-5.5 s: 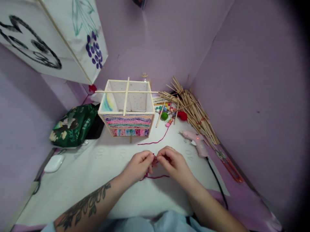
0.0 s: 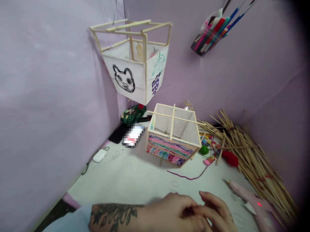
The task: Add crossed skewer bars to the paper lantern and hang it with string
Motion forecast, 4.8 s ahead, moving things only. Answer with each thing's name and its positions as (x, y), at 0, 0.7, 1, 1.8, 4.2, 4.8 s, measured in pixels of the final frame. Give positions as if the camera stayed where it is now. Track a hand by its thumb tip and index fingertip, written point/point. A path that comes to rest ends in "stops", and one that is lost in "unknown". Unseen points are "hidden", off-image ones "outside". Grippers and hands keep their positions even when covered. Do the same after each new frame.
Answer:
magenta yarn string: hidden (198, 181) (192, 172) (183, 166) hidden hidden
left hand: (204, 229)/(204, 221) (172, 175)/(174, 180) (155, 158)/(157, 161) (147, 146)/(145, 150) (178, 210)/(184, 213) (181, 214)/(185, 221)

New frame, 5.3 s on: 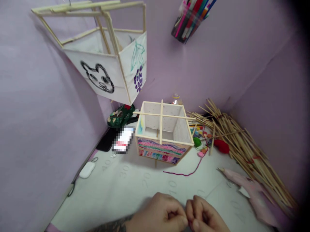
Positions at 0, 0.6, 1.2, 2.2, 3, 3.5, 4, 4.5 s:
magenta yarn string: hidden (254, 209) (188, 153) (142, 111) (161, 113) (161, 106) (158, 112) (155, 107)
left hand: (181, 221)/(181, 230) (252, 207)/(234, 200) (167, 149)/(163, 155) (162, 111)/(162, 115) (158, 110)/(157, 112) (155, 107)/(158, 109) (153, 113)/(157, 117) (155, 100)/(156, 99)
right hand: (194, 222)/(199, 222) outside (226, 161)/(227, 154) (185, 129)/(172, 134) (172, 122)/(172, 129) (168, 102)/(159, 92) (154, 110)/(147, 105) (155, 111)/(151, 103)

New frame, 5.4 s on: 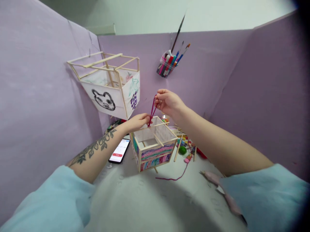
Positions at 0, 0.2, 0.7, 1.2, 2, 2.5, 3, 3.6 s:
magenta yarn string: (153, 111) (157, 109) (165, 127) (145, 106) (151, 85) (159, 83) (175, 67) (171, 89)
colorful striped paper lantern: (154, 146) (155, 145) (154, 147) (151, 148) (148, 157) (150, 151) (159, 137) (165, 138)
left hand: (150, 118)/(152, 120) (149, 120)/(152, 118) (146, 127)/(153, 118) (146, 127)/(150, 112) (142, 114)/(147, 108) (160, 93)/(158, 98) (161, 69)/(165, 71) (166, 81)/(169, 85)
right hand: (157, 99)/(159, 92) (163, 98)/(166, 90) (169, 122)/(170, 116) (141, 94)/(141, 85) (147, 38)/(146, 27) (170, 32)/(169, 22) (201, 82)/(205, 75) (204, 118)/(203, 114)

